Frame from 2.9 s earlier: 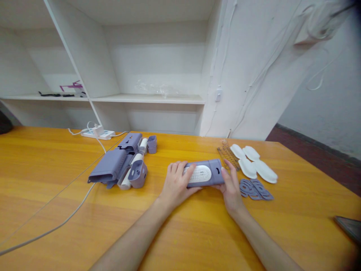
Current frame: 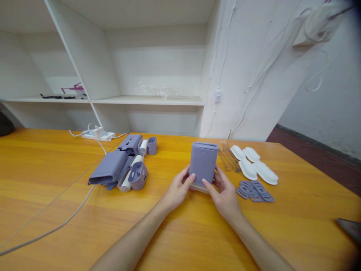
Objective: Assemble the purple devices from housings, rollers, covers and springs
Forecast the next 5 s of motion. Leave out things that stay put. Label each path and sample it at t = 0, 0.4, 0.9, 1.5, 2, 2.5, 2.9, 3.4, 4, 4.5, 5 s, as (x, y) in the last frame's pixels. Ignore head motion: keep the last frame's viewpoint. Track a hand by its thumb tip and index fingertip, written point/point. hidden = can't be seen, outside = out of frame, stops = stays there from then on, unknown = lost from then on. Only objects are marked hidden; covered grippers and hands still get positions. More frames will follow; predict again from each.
purple device with white oval cover: (203, 166) (204, 166) (193, 173) (195, 170) (200, 172) (202, 171) (202, 170) (202, 168) (196, 170) (196, 169) (190, 166)
left hand: (195, 175)/(198, 165) (194, 175)/(194, 163) (200, 185)/(180, 163) (190, 178)/(180, 163) (200, 186)/(184, 168) (200, 189)/(185, 170) (199, 187)/(178, 170) (195, 180)/(182, 169) (197, 183)/(179, 157) (193, 181)/(180, 162) (197, 180)/(182, 170)
right hand: (205, 181)/(211, 164) (203, 180)/(210, 166) (208, 185)/(206, 172) (212, 184)/(207, 170) (211, 181)/(214, 164) (214, 180)/(216, 163) (217, 179)/(217, 164) (216, 178)/(217, 164) (212, 180)/(214, 164) (214, 179)/(216, 164) (202, 185)/(201, 175)

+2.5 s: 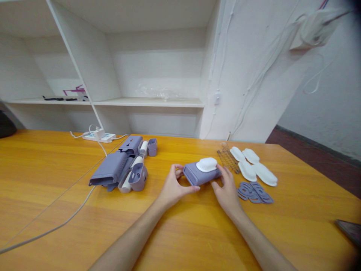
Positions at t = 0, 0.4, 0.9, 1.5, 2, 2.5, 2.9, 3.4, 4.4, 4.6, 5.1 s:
purple device with white oval cover: (202, 172) (202, 171) (201, 168) (196, 170) (196, 170) (189, 167) (193, 164) (193, 161) (203, 150) (206, 148) (207, 149)
left hand: (199, 189)/(185, 171) (199, 187)/(178, 171) (195, 180)/(182, 169) (196, 183)/(179, 158) (193, 182)/(180, 163) (197, 181)/(182, 170) (190, 181)/(188, 182) (187, 182)/(188, 168) (187, 181)/(187, 176) stops
right hand: (214, 181)/(216, 164) (216, 180)/(217, 165) (216, 179)/(217, 165) (212, 181)/(214, 165) (213, 180)/(215, 165) (202, 186)/(200, 175) (203, 186)/(200, 182) (201, 189)/(195, 173) (202, 165)/(202, 155) (203, 162)/(203, 153) (200, 185)/(199, 170)

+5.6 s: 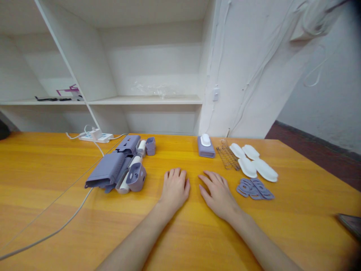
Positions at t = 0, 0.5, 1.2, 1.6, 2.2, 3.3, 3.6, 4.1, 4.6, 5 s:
purple housing with keyhole slots: (106, 169) (106, 169) (106, 169) (109, 167) (173, 161) (192, 177) (191, 175) (189, 175) (189, 173) (186, 173)
left hand: (188, 180)/(187, 176) (188, 180)/(187, 176) (146, 148)/(138, 143) (123, 161)/(108, 162) (179, 165)/(172, 147) (193, 189)/(192, 169) (186, 181)/(187, 165) (182, 178)/(186, 170) (178, 182)/(180, 168) (148, 202)/(138, 197)

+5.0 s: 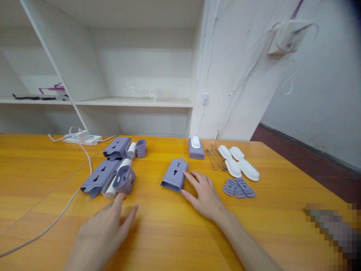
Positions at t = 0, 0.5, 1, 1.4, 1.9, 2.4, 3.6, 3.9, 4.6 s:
purple housing with keyhole slots: (175, 175) (175, 175) (175, 174) (180, 168) (186, 167) stops
white roller insert: (112, 188) (111, 194) (140, 182) (158, 174) (159, 174) (158, 178) (162, 184) (169, 187) (170, 187)
clear plastic tray: (107, 187) (108, 193) (137, 181) (157, 173) (156, 172) (154, 175) (165, 180) (168, 182) (156, 177)
left hand: (135, 205)/(126, 200) (116, 209)/(107, 201) unknown
right hand: (186, 190)/(184, 172) (185, 191)/(184, 172) (183, 196)/(178, 179) (193, 183)/(189, 170) (200, 181)/(197, 167) (199, 180)/(196, 167) (195, 179)/(195, 170) (196, 179)/(195, 171) (197, 179)/(191, 171)

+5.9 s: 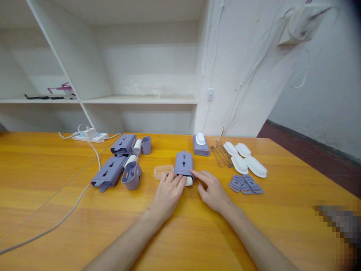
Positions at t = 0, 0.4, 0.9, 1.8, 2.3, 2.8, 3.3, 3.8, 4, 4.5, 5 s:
left hand: (183, 185)/(187, 181) (184, 188)/(187, 183) (183, 186)/(185, 184) (178, 183)/(179, 179) (181, 191)/(189, 183) (183, 187)/(187, 182) (183, 186)/(187, 182) (183, 187)/(190, 182) (184, 187)/(190, 182) (188, 184)/(187, 176) (187, 182)/(184, 177)

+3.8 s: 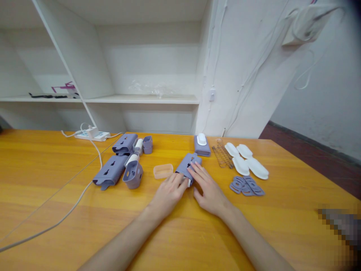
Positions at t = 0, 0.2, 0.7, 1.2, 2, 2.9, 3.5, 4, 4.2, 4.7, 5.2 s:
purple housing with keyhole slots: (189, 167) (189, 166) (190, 165) (190, 166) (191, 164) (189, 164) (184, 170) (180, 170) stops
white roller insert: (187, 181) (187, 182) (184, 177) (185, 176) (184, 173) (193, 177) (195, 182) (196, 178) (196, 176) stops
clear plastic tray: (164, 171) (164, 171) (164, 171) (164, 171) (164, 171) (164, 171) (164, 171) (154, 170) (154, 171) (151, 172) (151, 172)
left hand: (184, 187)/(190, 182) (185, 187)/(190, 181) (188, 184)/(188, 175) (188, 182)/(185, 177) (186, 179)/(184, 176) (184, 190)/(192, 179) (185, 190)/(193, 173) (187, 183)/(186, 169) stops
right hand: (198, 188)/(187, 169) (198, 188)/(187, 170) (197, 185)/(189, 166) (197, 185)/(189, 166) (200, 187)/(189, 167) (192, 186)/(190, 169) (195, 189)/(189, 171) (197, 185)/(192, 168) (197, 184)/(192, 170) (198, 180)/(197, 166) (197, 183)/(196, 168)

